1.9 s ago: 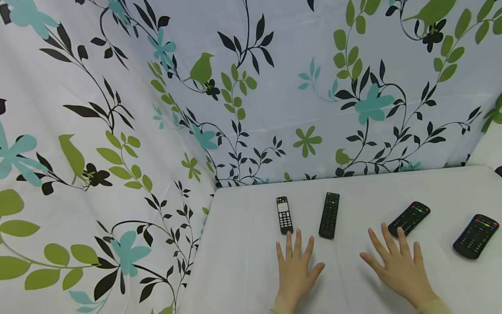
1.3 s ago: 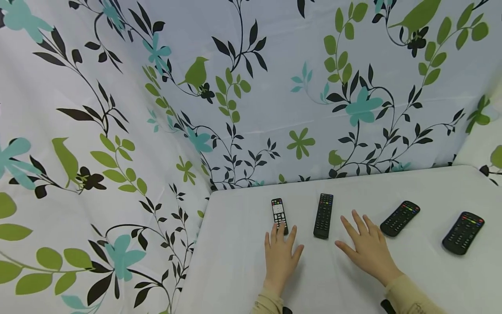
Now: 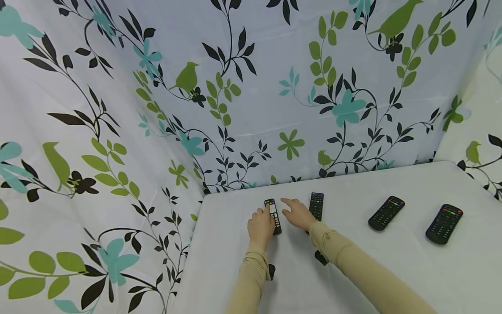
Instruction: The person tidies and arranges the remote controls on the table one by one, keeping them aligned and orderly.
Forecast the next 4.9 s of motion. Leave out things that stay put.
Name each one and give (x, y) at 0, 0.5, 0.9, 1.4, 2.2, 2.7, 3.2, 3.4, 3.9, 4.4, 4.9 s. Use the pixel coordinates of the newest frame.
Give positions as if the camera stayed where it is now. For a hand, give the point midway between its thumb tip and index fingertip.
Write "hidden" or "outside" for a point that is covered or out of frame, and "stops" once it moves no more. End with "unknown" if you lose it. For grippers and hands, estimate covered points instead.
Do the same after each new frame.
small black remote with white buttons: (272, 216) (273, 217) (273, 217) (277, 221) (278, 226) stops
left hand: (266, 210) (263, 219) (265, 219) (267, 226) (268, 232) (265, 230) (274, 215) (280, 209) (296, 209) (303, 214) (303, 219)
right hand: (277, 205) (278, 216) (277, 224) (278, 229) (279, 235) (281, 233) (289, 216) (295, 211) (310, 207) (317, 211) (317, 216)

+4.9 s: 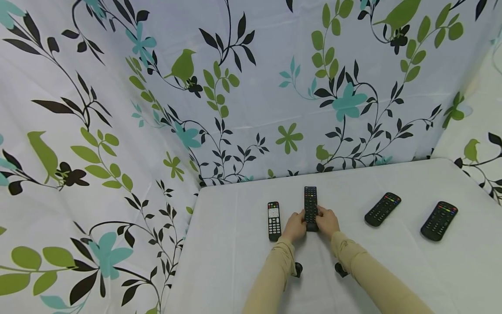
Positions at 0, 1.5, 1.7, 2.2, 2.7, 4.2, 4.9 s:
long rectangular black remote: (311, 208) (304, 217) stops
left hand: (300, 214) (296, 225) (296, 225) (295, 227) (292, 224) (352, 213) (361, 222)
right hand: (314, 211) (306, 218) (307, 219) (307, 220) (308, 217) (378, 204) (388, 215)

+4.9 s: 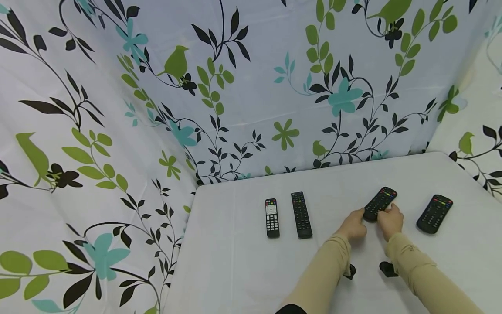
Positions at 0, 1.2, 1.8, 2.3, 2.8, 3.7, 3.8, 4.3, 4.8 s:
rounded black remote with colored buttons: (380, 204) (344, 207) (334, 208) stops
wide rounded black remote with colored buttons: (435, 214) (435, 214) (435, 214) (435, 214) (435, 214) (435, 214) (435, 214) (434, 214) (408, 212)
left hand: (358, 217) (341, 217) (334, 219) (329, 220) (328, 220) (352, 208) (356, 208) (363, 213) (373, 224)
right hand: (384, 209) (348, 212) (339, 212) (336, 212) (336, 212) (391, 199) (410, 199) (442, 214) (413, 211)

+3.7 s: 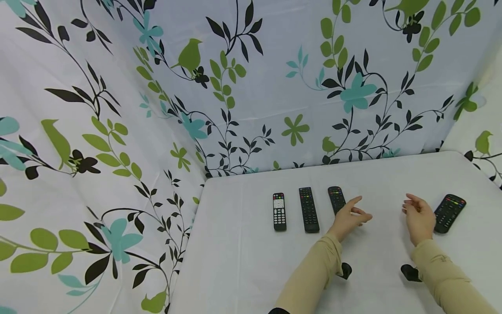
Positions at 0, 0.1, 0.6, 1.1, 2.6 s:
wide rounded black remote with colored buttons: (448, 214) (448, 214) (446, 214) (419, 210) (366, 206)
left hand: (361, 205) (365, 205) (373, 211) (382, 221) (364, 225)
right hand: (402, 198) (422, 198) (454, 214) (424, 211) (368, 203)

